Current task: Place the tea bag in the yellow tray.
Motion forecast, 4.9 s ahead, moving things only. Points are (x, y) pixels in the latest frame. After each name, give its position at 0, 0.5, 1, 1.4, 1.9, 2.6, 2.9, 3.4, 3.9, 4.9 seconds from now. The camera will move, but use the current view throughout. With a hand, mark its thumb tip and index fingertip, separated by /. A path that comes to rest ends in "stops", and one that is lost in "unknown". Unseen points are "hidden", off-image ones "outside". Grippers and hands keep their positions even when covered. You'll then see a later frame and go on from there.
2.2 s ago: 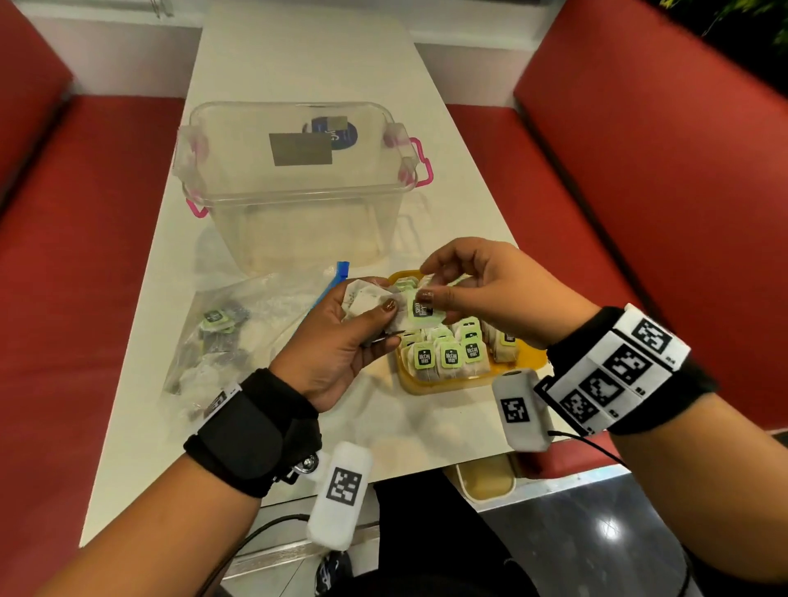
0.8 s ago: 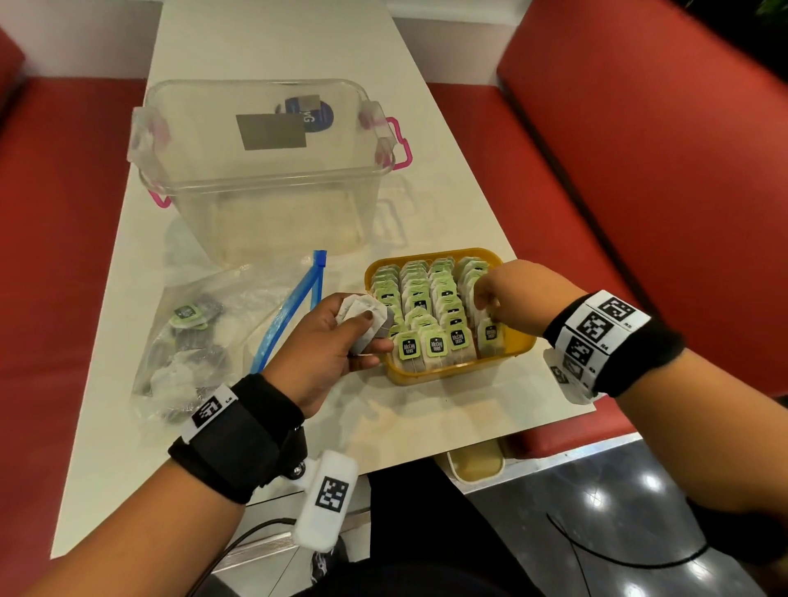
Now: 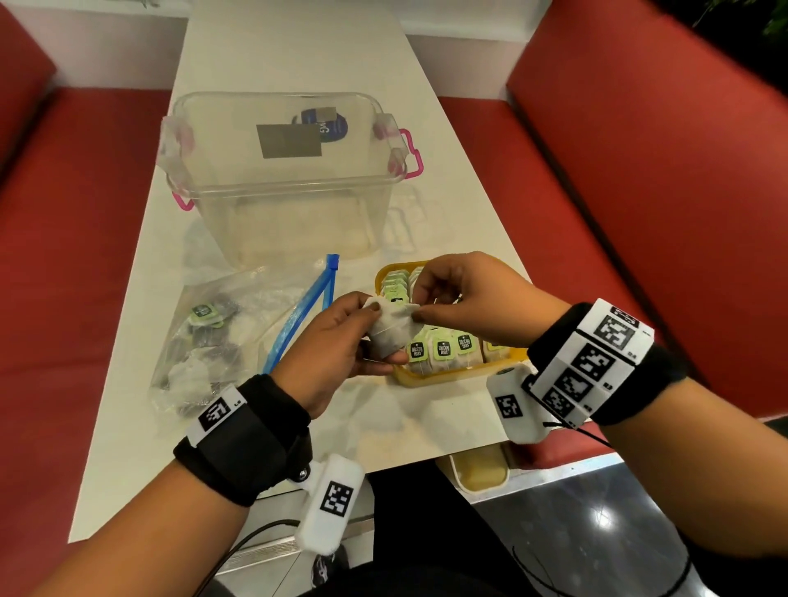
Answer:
tea bag with green tag: (392, 326) (414, 314) (414, 309) (407, 315) (410, 311) (419, 311) (428, 308) (447, 313) (512, 339) (500, 348)
left hand: (378, 303)/(392, 310) (378, 292)/(385, 294) (397, 296)/(406, 294) (407, 304)/(403, 295) (405, 305)/(407, 299) (402, 290)/(413, 291) (427, 325)/(424, 299) (441, 337)/(435, 312) (407, 333)/(377, 313) (401, 333)/(381, 313)
right hand: (414, 313)/(419, 306) (433, 301)/(428, 286) (422, 298)/(417, 291) (427, 296)/(402, 288) (426, 312)/(415, 289) (428, 297)/(437, 291) (434, 294)/(441, 279) (445, 322)/(442, 308) (516, 335)/(505, 331) (510, 342)/(489, 338)

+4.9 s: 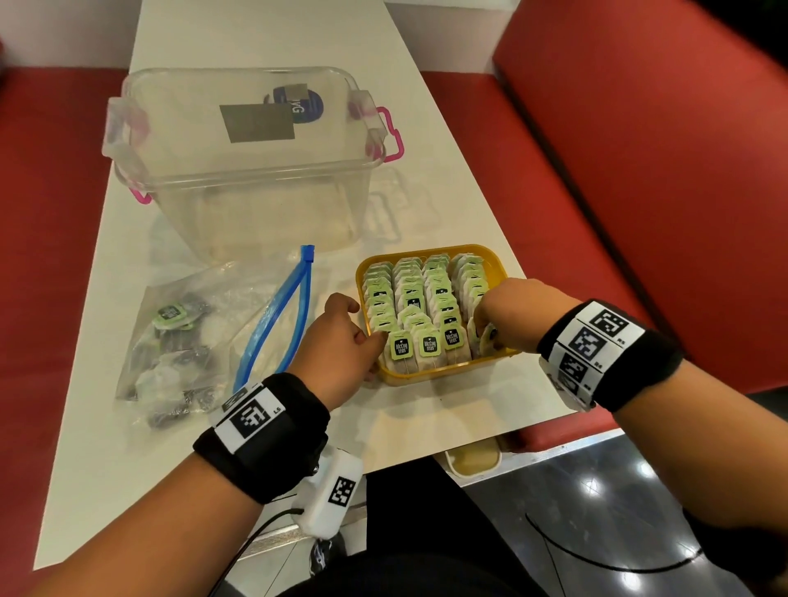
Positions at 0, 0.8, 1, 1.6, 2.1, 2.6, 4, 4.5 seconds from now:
clear zip bag with blue seal: (212, 336) (212, 336) (212, 336) (212, 336) (236, 360) (246, 365) (202, 356) (183, 365)
tea bag with green tag: hidden hidden hidden hidden hidden hidden (279, 342) (302, 319)
left hand: (385, 329)/(363, 309) (382, 319)/(355, 297) (317, 281)/(308, 279) (128, 385)/(125, 373) (156, 421)/(145, 405) (169, 406)/(164, 397) (102, 382)/(112, 388) (234, 301)/(250, 287)
right hand: (500, 334)/(478, 329) (484, 297)/(480, 279) (424, 297)/(425, 279) (264, 363)/(238, 361) (242, 371)/(245, 371) (201, 388)/(224, 369) (279, 340)/(288, 335) (304, 316)/(316, 312)

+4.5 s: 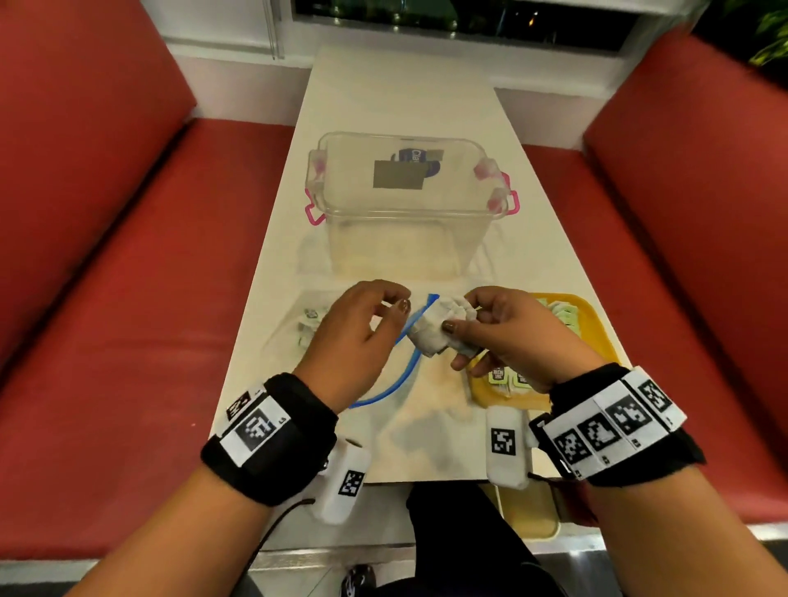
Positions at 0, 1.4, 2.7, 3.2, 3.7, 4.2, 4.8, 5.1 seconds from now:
tea bag with green tag: (441, 326) (465, 312) (489, 306) (467, 300) (472, 305) (488, 301) (534, 304) (549, 324)
tea bag with green tag: hidden hidden hidden hidden hidden (442, 301) (484, 312) (486, 330)
left hand: (399, 301)/(408, 294) (432, 316)/(441, 303) (451, 329)/(466, 318) (445, 310)/(450, 297) (448, 301)/(453, 299) (418, 295)/(441, 298) (505, 327)/(477, 334) (499, 344)/(493, 332)
right hand: (446, 323)/(450, 323) (466, 310)/(466, 305) (484, 305)/(486, 292) (466, 302)/(469, 302) (465, 300)/(472, 282) (483, 298)/(485, 290) (520, 303)/(526, 292) (539, 320)/(540, 318)

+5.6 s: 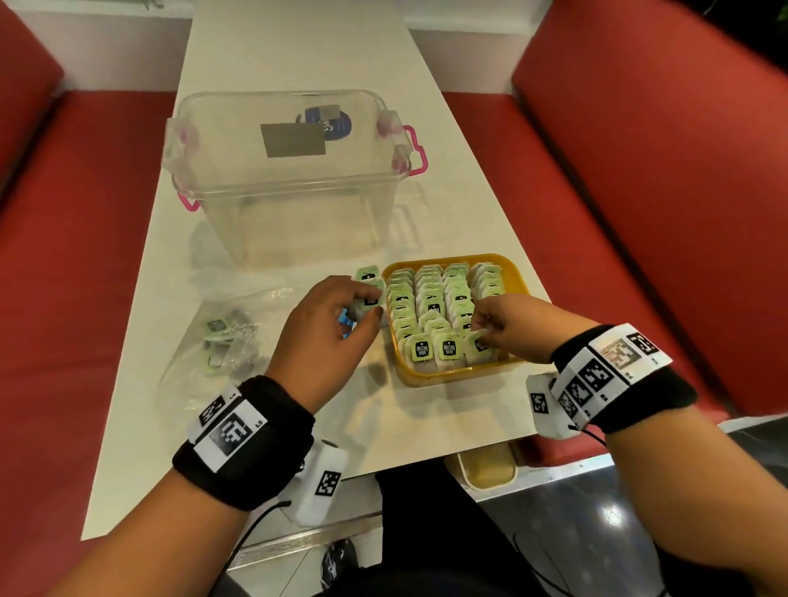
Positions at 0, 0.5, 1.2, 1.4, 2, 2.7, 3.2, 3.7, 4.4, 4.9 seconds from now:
clear zip bag with blue seal: (234, 351) (234, 351) (234, 351) (234, 351) (234, 351) (234, 351) (234, 351) (234, 351) (234, 351) (264, 351)
tea bag with green tag: (368, 298) (396, 312) (417, 306) (420, 305) (453, 347) (447, 352) hidden hidden hidden hidden
tea bag with green tag: (367, 278) (387, 291) (393, 295) (396, 300) (375, 303) (406, 315) (430, 352) (423, 353) stops
left hand: (373, 308)/(379, 297) (370, 311)/(382, 304) (407, 316)/(405, 305) (402, 322)/(406, 311) (383, 314)/(387, 303) (386, 320)/(379, 278) (402, 341)/(390, 323) (403, 340)/(391, 325) (151, 320)/(162, 323) (197, 379)/(209, 369)
right hand: (479, 336)/(473, 330) (473, 311)/(474, 306) (425, 293)/(426, 281) (429, 295)/(430, 283) (448, 343)/(446, 334) (412, 300)/(411, 292) (429, 345)/(429, 336) (435, 330)/(428, 330) (338, 359)/(327, 355) (286, 359)/(280, 350)

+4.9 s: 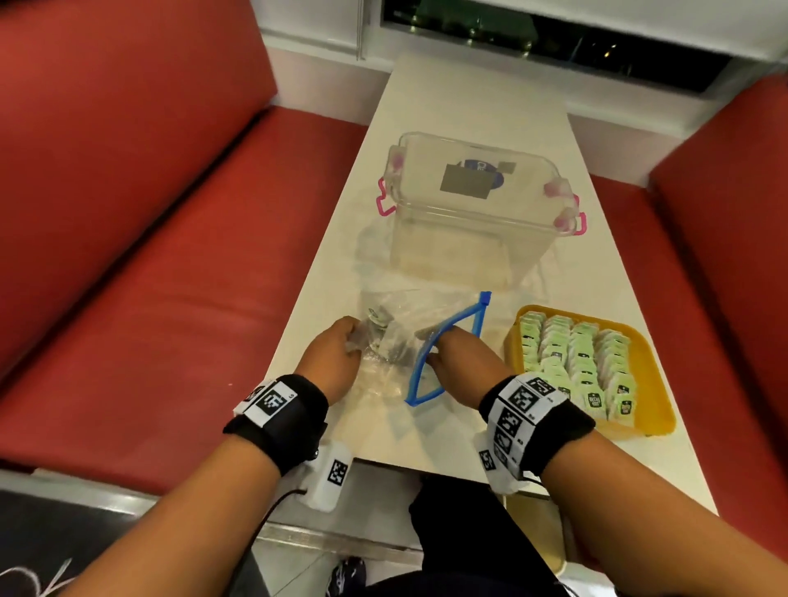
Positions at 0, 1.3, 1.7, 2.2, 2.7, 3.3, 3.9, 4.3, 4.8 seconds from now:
clear zip bag with blue seal: (412, 341) (398, 334) (395, 322) stops
tea bag with green tag: hidden (466, 341) (513, 328) (537, 324) (554, 345) (576, 336) (598, 354) (604, 404) (596, 403)
left hand: (351, 345)/(359, 341) (340, 334)/(338, 314) (495, 369)/(505, 344) (520, 307)/(520, 309) (540, 316)/(549, 321) (561, 350)/(564, 325) (557, 343)/(552, 324) (532, 356)/(521, 329) (533, 350)/(521, 325)
right hand: (425, 354)/(418, 346) (465, 338)/(477, 340) (509, 333)/(517, 334) (573, 349)/(556, 332) (564, 340)/(574, 341) (600, 345)/(609, 338) (613, 351)/(612, 348) (606, 393)/(599, 382) (610, 379)/(606, 375)

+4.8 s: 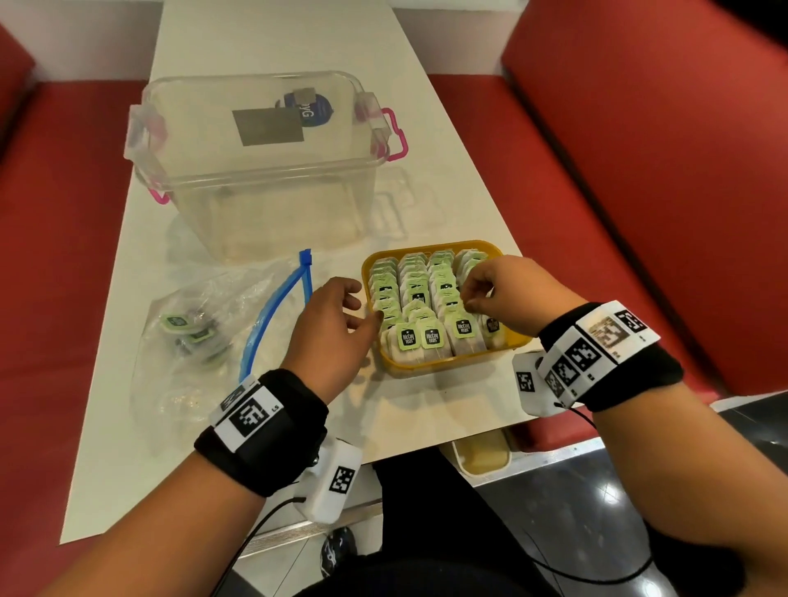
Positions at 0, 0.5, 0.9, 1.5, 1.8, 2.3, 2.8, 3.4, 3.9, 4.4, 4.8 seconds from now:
clear zip bag with blue seal: (214, 338) (214, 338) (254, 365) (250, 369) (243, 377) (207, 355) (138, 352) stops
small bunch of tea bags: (193, 334) (193, 334) (193, 334) (214, 352) (226, 352) (293, 329) (296, 313) (328, 330) (328, 323) (312, 293) (299, 285)
left hand: (378, 307)/(361, 283) (145, 292)/(140, 280) (184, 351)/(181, 327) (192, 357)/(203, 339) (158, 355)/(174, 341) (110, 352)/(120, 337) (253, 286)/(271, 274) (299, 296)/(317, 278) (323, 330)/(323, 297) (292, 292)/(292, 287) (300, 271)/(295, 269)
right hand: (468, 305)/(464, 302) (304, 354)/(300, 361) (283, 359)/(289, 364) (238, 348)/(231, 341) (243, 346)/(255, 349) (309, 314)/(315, 327) (320, 306)/(315, 317) (336, 341)/(346, 319) (333, 319)/(343, 302) (351, 261)/(356, 264) (312, 271)/(311, 277)

